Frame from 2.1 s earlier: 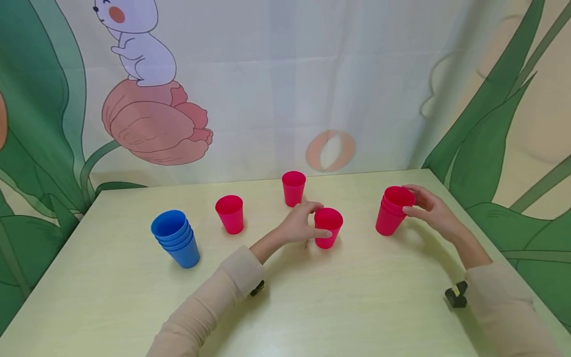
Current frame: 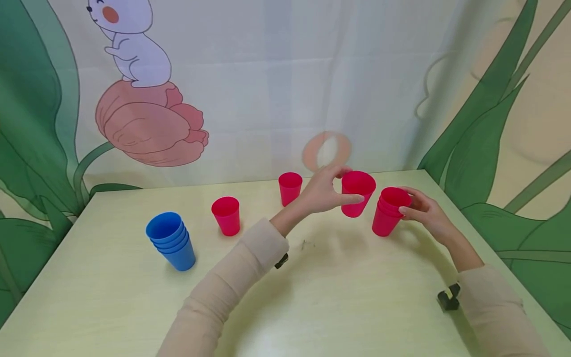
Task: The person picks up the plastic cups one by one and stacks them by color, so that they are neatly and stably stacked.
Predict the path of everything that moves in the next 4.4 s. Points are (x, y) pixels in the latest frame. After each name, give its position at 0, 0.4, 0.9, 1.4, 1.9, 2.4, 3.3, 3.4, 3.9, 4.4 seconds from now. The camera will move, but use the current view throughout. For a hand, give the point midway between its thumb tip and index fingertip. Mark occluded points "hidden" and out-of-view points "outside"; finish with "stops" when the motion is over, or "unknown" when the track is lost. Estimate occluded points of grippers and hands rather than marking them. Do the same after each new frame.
red plastic cup: (356, 193) (365, 186) (370, 179) (386, 170) (399, 173) (400, 180) (396, 196) stops
left hand: (352, 182) (360, 176) (365, 171) (379, 164) (391, 167) (392, 173) (386, 187) (385, 187) (374, 193) (367, 200)

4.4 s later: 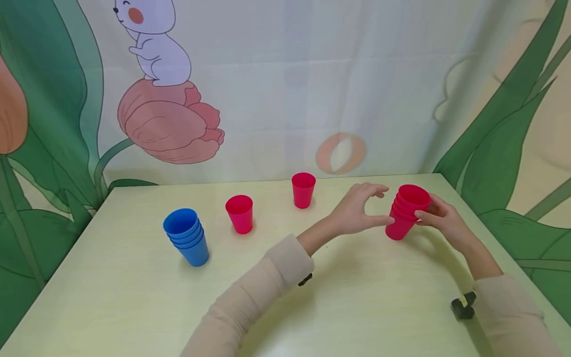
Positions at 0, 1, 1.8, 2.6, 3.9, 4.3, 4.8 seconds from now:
left hand: (382, 202) (355, 218) (326, 213) (288, 204) (243, 200) (243, 204) (242, 206)

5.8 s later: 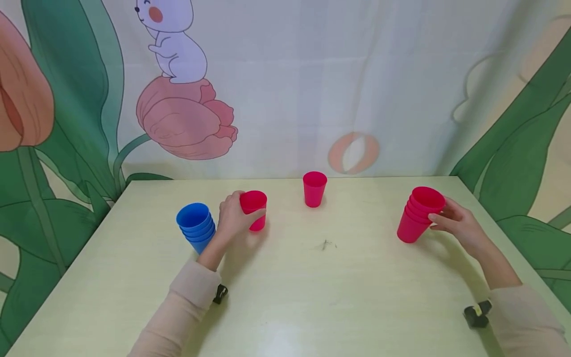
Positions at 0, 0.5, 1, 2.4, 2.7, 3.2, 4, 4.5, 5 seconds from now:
red plastic cup: (254, 210) (258, 208) (265, 207) (296, 194) (304, 188) (319, 182) (349, 168) (374, 164) (392, 161)
left hand: (256, 201) (260, 199) (267, 199) (295, 186) (303, 181) (318, 175) (344, 162) (369, 157) (383, 156)

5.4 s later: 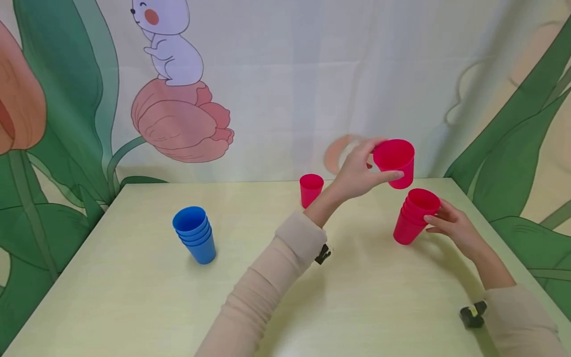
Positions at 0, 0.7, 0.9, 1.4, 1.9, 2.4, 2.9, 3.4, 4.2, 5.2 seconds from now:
red plastic cup: (396, 163) (422, 166) (426, 174) (424, 187) (424, 198) stops
left hand: (386, 158) (412, 161) (417, 168) (416, 180) (414, 187) (401, 190) (388, 201) (375, 209) (337, 201) (307, 179)

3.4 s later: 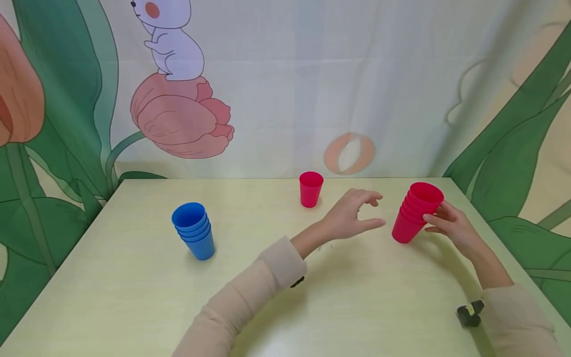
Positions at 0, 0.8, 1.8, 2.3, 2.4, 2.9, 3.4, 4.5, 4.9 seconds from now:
left hand: (375, 207) (337, 199) (306, 177) (308, 177) (309, 178) (309, 179) (309, 181) (311, 182) (314, 182)

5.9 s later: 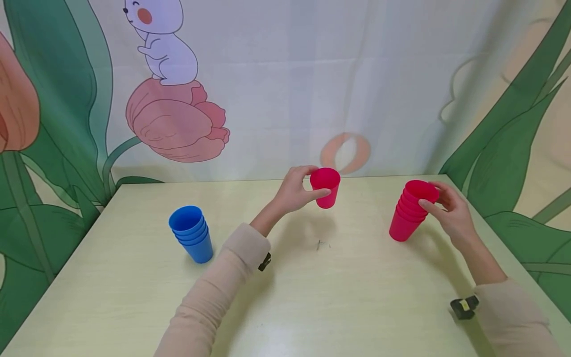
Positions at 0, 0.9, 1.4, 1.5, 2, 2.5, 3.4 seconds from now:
red plastic cup: (326, 187) (358, 174) (387, 163) (393, 162) (414, 162) (418, 169) (424, 189)
left hand: (322, 181) (351, 166) (378, 157) (383, 155) (403, 154) (408, 161) (402, 175)

